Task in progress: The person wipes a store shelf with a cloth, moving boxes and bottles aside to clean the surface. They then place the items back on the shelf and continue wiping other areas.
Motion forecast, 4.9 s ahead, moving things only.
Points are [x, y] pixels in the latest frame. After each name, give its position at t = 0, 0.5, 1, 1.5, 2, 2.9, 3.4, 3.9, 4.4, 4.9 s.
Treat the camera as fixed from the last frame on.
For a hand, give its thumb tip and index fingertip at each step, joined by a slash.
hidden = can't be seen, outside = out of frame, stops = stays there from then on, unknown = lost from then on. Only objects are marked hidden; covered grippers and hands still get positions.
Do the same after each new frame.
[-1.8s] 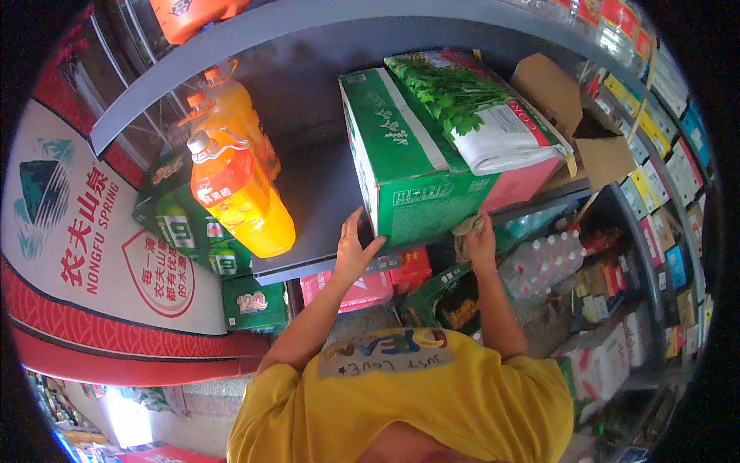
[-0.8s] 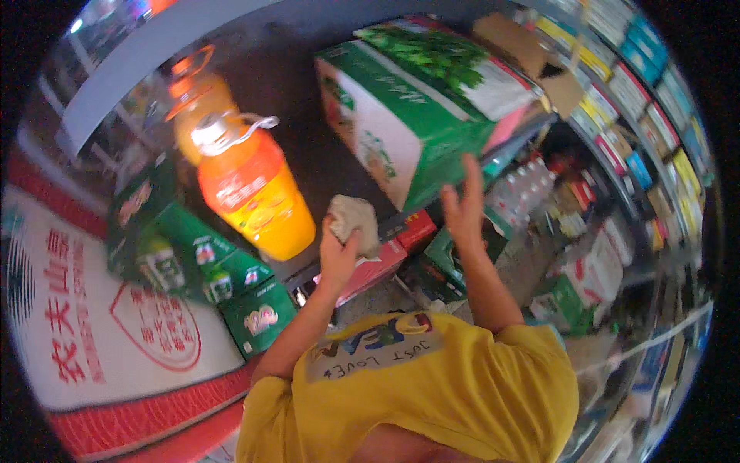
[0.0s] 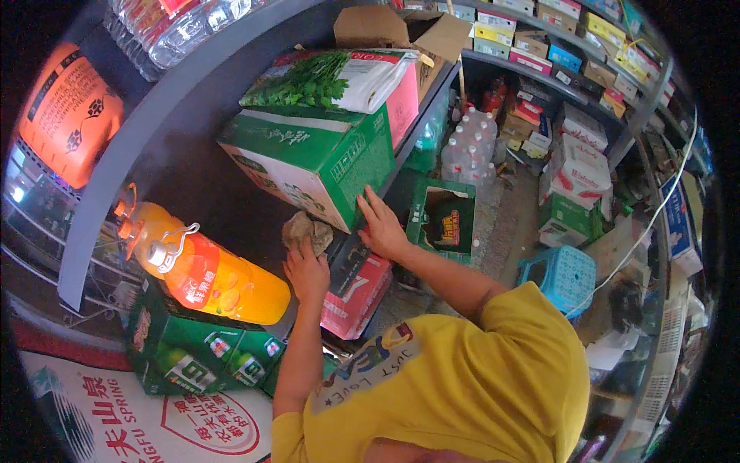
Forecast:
beige wiping cloth: [306, 233] [309, 231] [310, 251] [297, 262] [294, 264] [317, 240] stops
torn empty green beer carton: [443, 220] [443, 220] [441, 225] [463, 213] [501, 177] [474, 251] [587, 204] [586, 192] stops
left hand: [320, 256]/[305, 238] [318, 256]/[305, 238] [303, 270]/[291, 248] [289, 278]/[275, 260] [286, 279]/[272, 260] [397, 366]/[381, 358] [402, 362]/[394, 357] [449, 318]/[439, 315] [434, 328]/[424, 326] [337, 278]/[324, 264]
right hand: [363, 233]/[360, 197] [388, 262]/[385, 231] [458, 233]/[462, 235] [482, 238]/[482, 230] [516, 209]/[516, 211] [485, 276]/[477, 277] [576, 224]/[577, 219] [526, 262]/[525, 266] [508, 254]/[510, 258] [469, 250]/[464, 254]

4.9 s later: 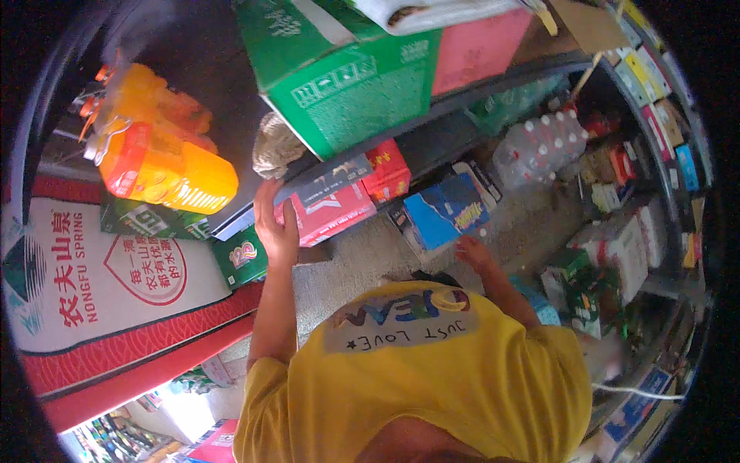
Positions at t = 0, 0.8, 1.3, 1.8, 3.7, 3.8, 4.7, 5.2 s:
beige wiping cloth: [275, 145] [357, 235] [342, 209] [340, 185] [513, 93] [508, 99] hidden hidden
open brown cardboard box: [572, 29] [572, 29] [572, 29] [572, 29] [562, 8] [547, 7] [583, 20] [571, 13]
left hand: [286, 202]/[277, 182] [348, 221]/[346, 218] [315, 193]/[298, 174] [312, 173]/[291, 150] [491, 70]/[472, 61] [482, 69]/[462, 59] [524, 66]/[509, 57] [518, 63]/[504, 56]
right hand: [465, 240]/[459, 239] [486, 191]/[479, 188] [432, 129]/[431, 105] [424, 133]/[424, 109] [583, 40]/[578, 38] [571, 33]/[567, 33] [593, 38]/[589, 38] [598, 38]/[593, 39]

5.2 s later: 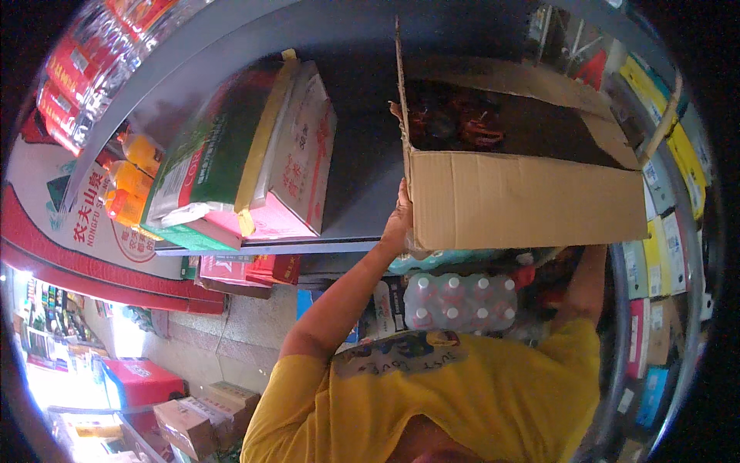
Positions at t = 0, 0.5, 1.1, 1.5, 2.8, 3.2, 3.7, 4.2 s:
beige wiping cloth: hidden [423, 240] [274, 270] [276, 240] [286, 278] [308, 265] [253, 259] [243, 243]
open brown cardboard box: [515, 156] [524, 150] [496, 140] stops
pink and white carton: [289, 168] [289, 168] [289, 168] [289, 174] [345, 186] [374, 175] [363, 154] [367, 196]
folded sack with coriander picture: [222, 150] [222, 150] [222, 150] [222, 150] [247, 155] [285, 142] [235, 157] [244, 149]
left hand: [417, 216]/[421, 201] [429, 212]/[403, 179] [254, 253]/[241, 243] [253, 226]/[238, 221] [289, 254]/[288, 238] [314, 243]/[300, 203] [227, 231]/[263, 216] [232, 221]/[237, 209]
right hand: [605, 193]/[600, 193] [616, 203]/[608, 202] [401, 267]/[401, 254] [301, 214]/[321, 179] [383, 221]/[385, 206] [392, 222]/[410, 210] [407, 229]/[429, 209] [419, 264]/[425, 246]

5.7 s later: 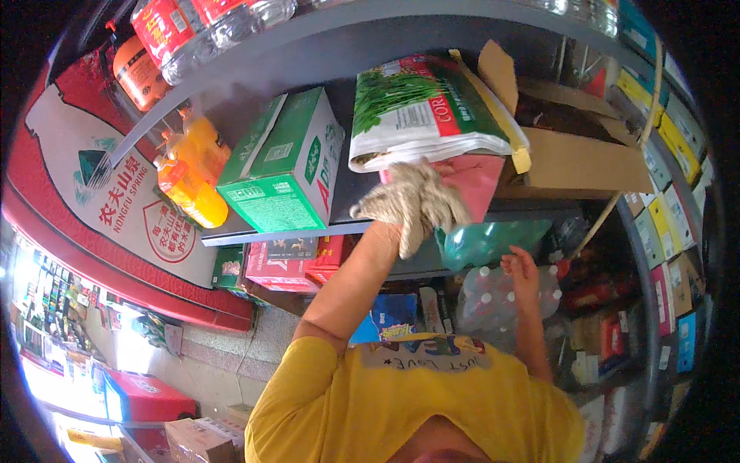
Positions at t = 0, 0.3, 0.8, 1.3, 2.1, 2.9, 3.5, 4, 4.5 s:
beige wiping cloth: [412, 203] [323, 288] [248, 264] [261, 244] [324, 267] [348, 203] [385, 243] [416, 228] [413, 239]
sealed green and white drink carton: [281, 168] [281, 168] [266, 165] [277, 161] [278, 170] [293, 165] [341, 170] [365, 162] [380, 166]
left hand: [418, 165]/[425, 164] [347, 276]/[357, 275] [255, 237]/[243, 217] [268, 226]/[271, 212] [316, 286]/[320, 271] [257, 181]/[273, 177] [295, 182]/[316, 177] [313, 173]/[329, 164] [303, 228]/[314, 219]
right hand: [514, 258]/[511, 249] [436, 266]/[435, 255] [316, 218]/[332, 193] [324, 209]/[337, 190] [324, 278]/[323, 269] [327, 211]/[350, 196] [371, 234]/[386, 228] [402, 223]/[427, 214] [405, 237]/[423, 234]

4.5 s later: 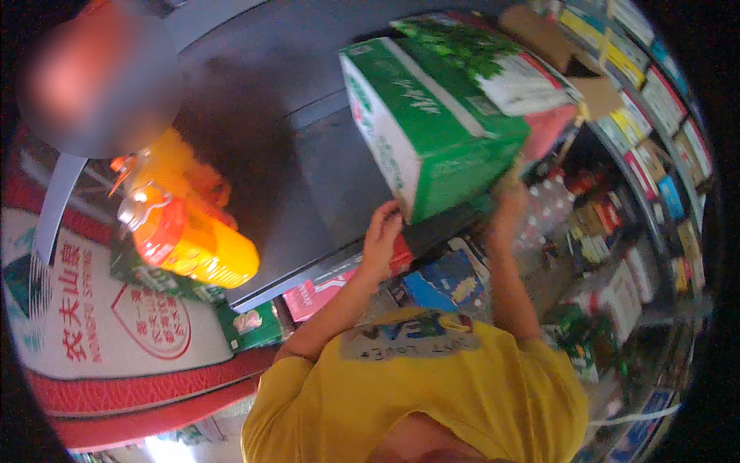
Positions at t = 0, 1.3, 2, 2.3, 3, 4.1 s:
beige wiping cloth: [506, 188] [301, 231] [314, 144] [346, 145] [351, 164] [281, 214]
left hand: [397, 219]/[397, 205] [314, 248]/[299, 227] [309, 129]/[298, 133] [347, 124]/[342, 118] [354, 157]/[356, 147] [276, 211]/[271, 208]
right hand: [505, 188]/[508, 181] [432, 128]/[420, 109] [442, 133]/[430, 110] [443, 131]/[434, 110] [439, 116]/[431, 105] [436, 110]/[425, 104]

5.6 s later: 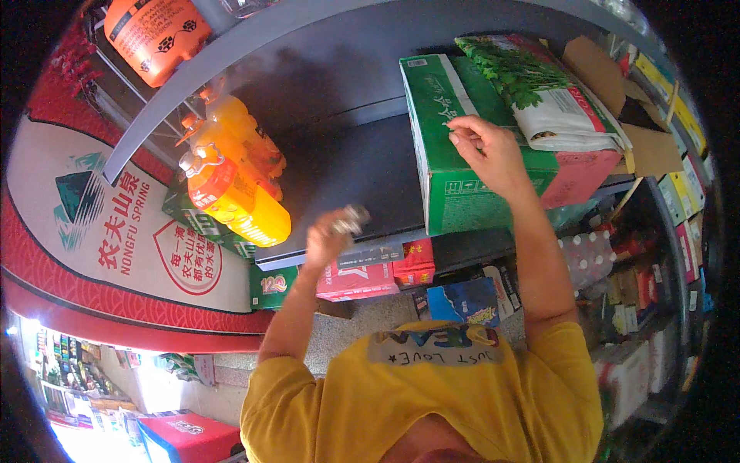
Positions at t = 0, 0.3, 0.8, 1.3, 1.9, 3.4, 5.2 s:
beige wiping cloth: [350, 220] [322, 189] [333, 253] [336, 246] [411, 229] [398, 242] [392, 262]
left hand: [345, 234]/[344, 216] [330, 196]/[335, 190] [333, 264]/[333, 248] [328, 253]/[326, 239] [406, 237]/[412, 225] [391, 248]/[400, 234] [390, 257]/[382, 239]
right hand: [454, 138]/[454, 126] [461, 129]/[458, 121] [463, 135]/[461, 123] [459, 137]/[458, 124] [464, 127]/[461, 120] [461, 140]/[459, 127] [550, 213]/[556, 197]

